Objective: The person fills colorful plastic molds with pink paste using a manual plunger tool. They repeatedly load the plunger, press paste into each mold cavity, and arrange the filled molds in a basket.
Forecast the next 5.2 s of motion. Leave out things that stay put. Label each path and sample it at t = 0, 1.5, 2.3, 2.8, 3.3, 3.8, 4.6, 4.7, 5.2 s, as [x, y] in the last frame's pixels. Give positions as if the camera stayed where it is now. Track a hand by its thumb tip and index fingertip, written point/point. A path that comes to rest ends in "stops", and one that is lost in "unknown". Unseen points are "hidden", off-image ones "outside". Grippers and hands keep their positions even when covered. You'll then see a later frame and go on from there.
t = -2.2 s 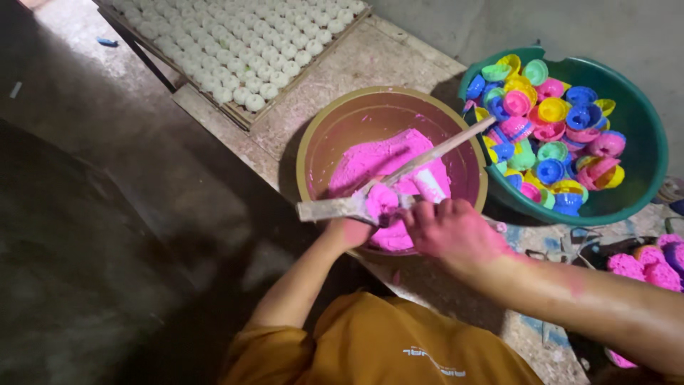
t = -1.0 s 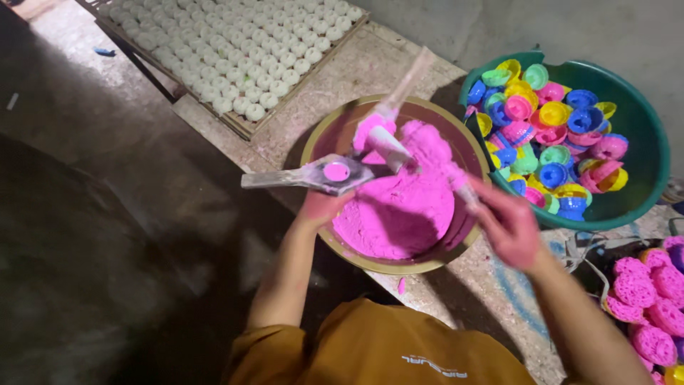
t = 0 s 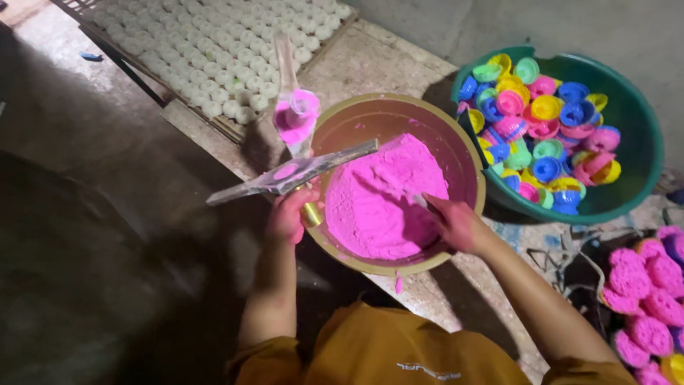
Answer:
wooden-handled plunger press with brass barrel: [291, 163] outside outside outside outside outside outside outside outside
flat metal spatula: [411, 197] [445, 206] stops
left hand: [316, 196]/[320, 181] outside outside outside outside outside outside outside outside
right hand: [431, 217]/[420, 187] outside outside outside outside outside outside outside outside

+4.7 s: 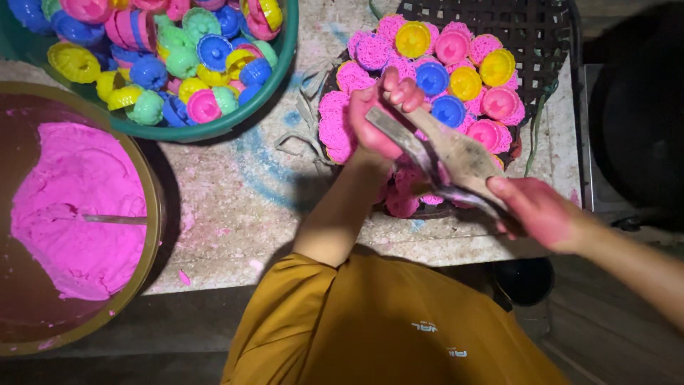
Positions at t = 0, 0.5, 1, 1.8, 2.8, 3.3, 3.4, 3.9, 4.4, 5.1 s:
wooden-handled plunger press with brass barrel: [449, 160] [457, 139] [500, 134] [489, 166] [491, 154] [506, 152] [505, 153] [524, 148] [425, 331] outside
left hand: [369, 86]/[385, 88] [379, 68]/[404, 69] [406, 170]/[414, 129] [423, 71]/[446, 97] [432, 62]/[449, 90] [453, 59]/[465, 86] [453, 59]/[471, 85] [453, 149]/[451, 136] [419, 337]/[448, 300] outside
right hand: [491, 179]/[496, 217] [504, 165]/[507, 193] [540, 173]/[514, 193] [533, 185]/[530, 225] [533, 178]/[527, 207] [543, 177]/[532, 192] [544, 179]/[536, 202] [564, 184]/[535, 199] [489, 376]/[502, 321] outside

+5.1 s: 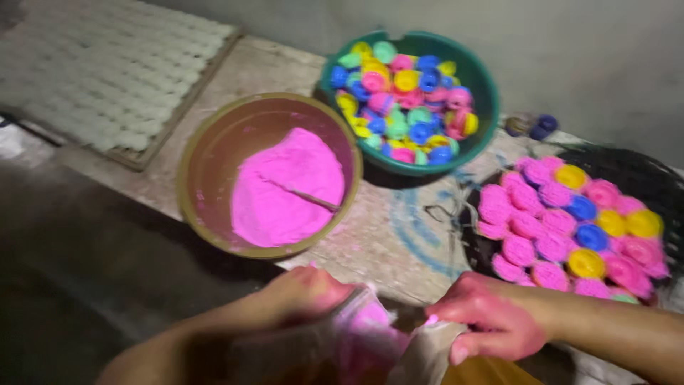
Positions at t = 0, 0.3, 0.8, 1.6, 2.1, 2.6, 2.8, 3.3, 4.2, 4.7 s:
wooden-handled plunger press with brass barrel: [385, 337] [227, 228] [183, 187] [180, 188] [190, 171] [256, 182] [260, 182] [198, 150] [254, 174] [242, 175]
flat metal spatula: [310, 198] [310, 198] [294, 192] [301, 193] [307, 194] [298, 193] [295, 190] [286, 204] [292, 179] [292, 178]
left hand: [325, 310]/[340, 287] [203, 255]/[235, 243] [170, 186]/[164, 171] [198, 186]/[169, 173] [202, 176]/[180, 155] [263, 187]/[257, 165] [261, 194]/[260, 179] [212, 156]/[184, 132] [267, 188]/[255, 174] [250, 183]/[243, 162]
right hand: [457, 360]/[450, 340] [336, 179]/[320, 177] [298, 185]/[298, 182] [227, 191]/[230, 189] [289, 187]/[279, 184] [287, 177]/[272, 168] [298, 188]/[272, 170] [266, 202]/[252, 178] [281, 176]/[279, 175] [298, 175]/[287, 164]

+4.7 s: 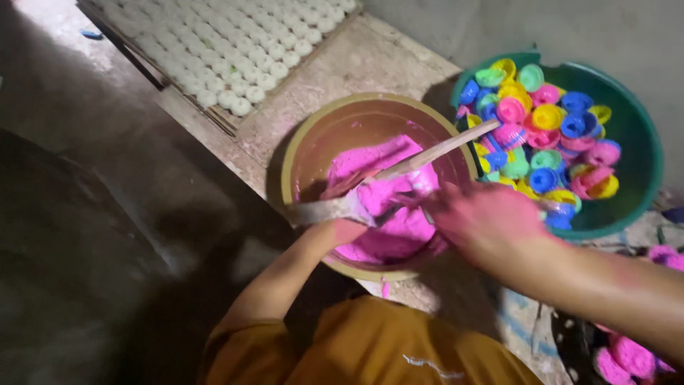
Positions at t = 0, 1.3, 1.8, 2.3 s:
wooden-handled plunger press with brass barrel: [372, 192] [359, 203] [338, 164] [344, 161]
flat metal spatula: [408, 200] [446, 219] [381, 215] [383, 211]
left hand: [378, 204]/[376, 179] [368, 214]/[361, 191] [355, 186]/[332, 155] [348, 166]/[312, 125]
right hand: [460, 226]/[445, 206] [394, 221]/[388, 206] [391, 225]/[379, 198] [391, 220]/[384, 199]

